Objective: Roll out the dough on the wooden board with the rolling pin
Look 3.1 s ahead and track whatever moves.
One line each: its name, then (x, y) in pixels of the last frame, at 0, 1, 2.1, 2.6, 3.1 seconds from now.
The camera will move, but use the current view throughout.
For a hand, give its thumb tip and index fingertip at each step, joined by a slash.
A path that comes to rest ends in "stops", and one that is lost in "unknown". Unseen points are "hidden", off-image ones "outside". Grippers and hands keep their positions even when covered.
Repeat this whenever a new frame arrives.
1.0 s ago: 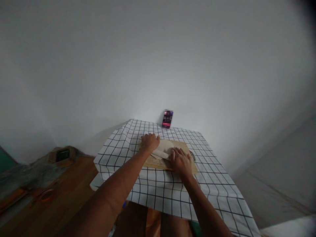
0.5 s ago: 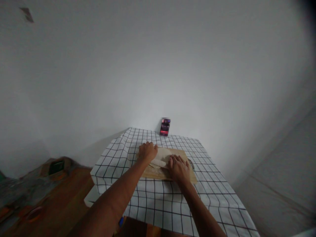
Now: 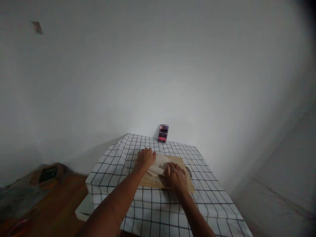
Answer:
floured rolling pin: (157, 170) (155, 176) (155, 182) (155, 182) (160, 172)
left hand: (154, 152)/(151, 154) (164, 164)/(157, 156) (168, 155)/(160, 159) (169, 154)/(167, 156) unknown
right hand: (169, 167)/(167, 166) (160, 182)/(161, 178) (158, 187)/(159, 182) (158, 187)/(159, 182) (168, 178)/(170, 180)

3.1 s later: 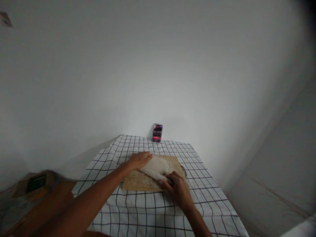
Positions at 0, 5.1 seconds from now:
right hand: (162, 180)/(164, 182) (168, 174)/(167, 168)

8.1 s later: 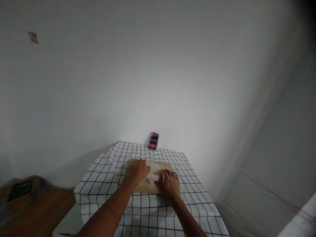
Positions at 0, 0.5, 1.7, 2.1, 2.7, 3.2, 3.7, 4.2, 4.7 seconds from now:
floured rolling pin: (154, 177) (151, 184) (154, 180) (155, 176) (155, 181) (156, 180) (156, 179) (156, 183) (155, 177)
left hand: (147, 167)/(146, 164) (155, 171)/(151, 165) (151, 173)/(151, 169) (151, 164)/(147, 164) unknown
right hand: (162, 175)/(161, 174) (150, 187)/(157, 181) (161, 177)/(165, 177) (167, 172)/(164, 174) (169, 180)/(165, 182) (169, 179)/(165, 178) (168, 173)/(165, 174) (169, 179)/(166, 178) (167, 168)/(166, 172)

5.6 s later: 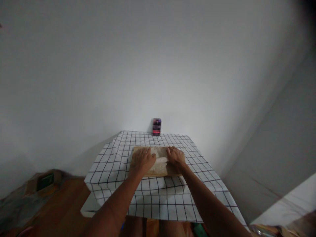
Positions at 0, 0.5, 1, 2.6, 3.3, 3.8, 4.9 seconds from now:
floured rolling pin: (160, 160) (160, 162) (161, 160) (163, 161) (162, 165) (162, 163) (160, 170)
right hand: (168, 149)/(166, 150) (170, 153)/(168, 154) (167, 150)/(165, 150) (171, 155)/(168, 156) (174, 163)/(171, 161) (172, 159)/(169, 159) (166, 173)/(171, 169)

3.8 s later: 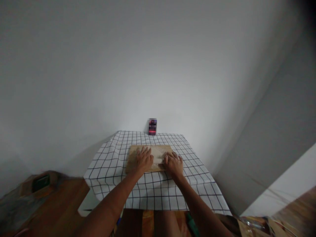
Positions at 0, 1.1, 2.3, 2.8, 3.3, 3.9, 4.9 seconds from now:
floured rolling pin: (157, 161) (155, 167) (157, 167) (155, 168) (155, 163) stops
flat sheet of dough: (156, 155) (150, 155) (149, 154) (150, 154) (153, 154) stops
left hand: (151, 155)/(152, 150) (146, 155)/(141, 150) (149, 148)/(146, 146) (152, 143)/(149, 141) (148, 153)/(150, 149) (149, 152)/(149, 146) unknown
right hand: (167, 156)/(164, 157) (161, 169)/(165, 166) (162, 170)/(167, 167) (162, 172)/(166, 168) (161, 165)/(166, 164) unknown

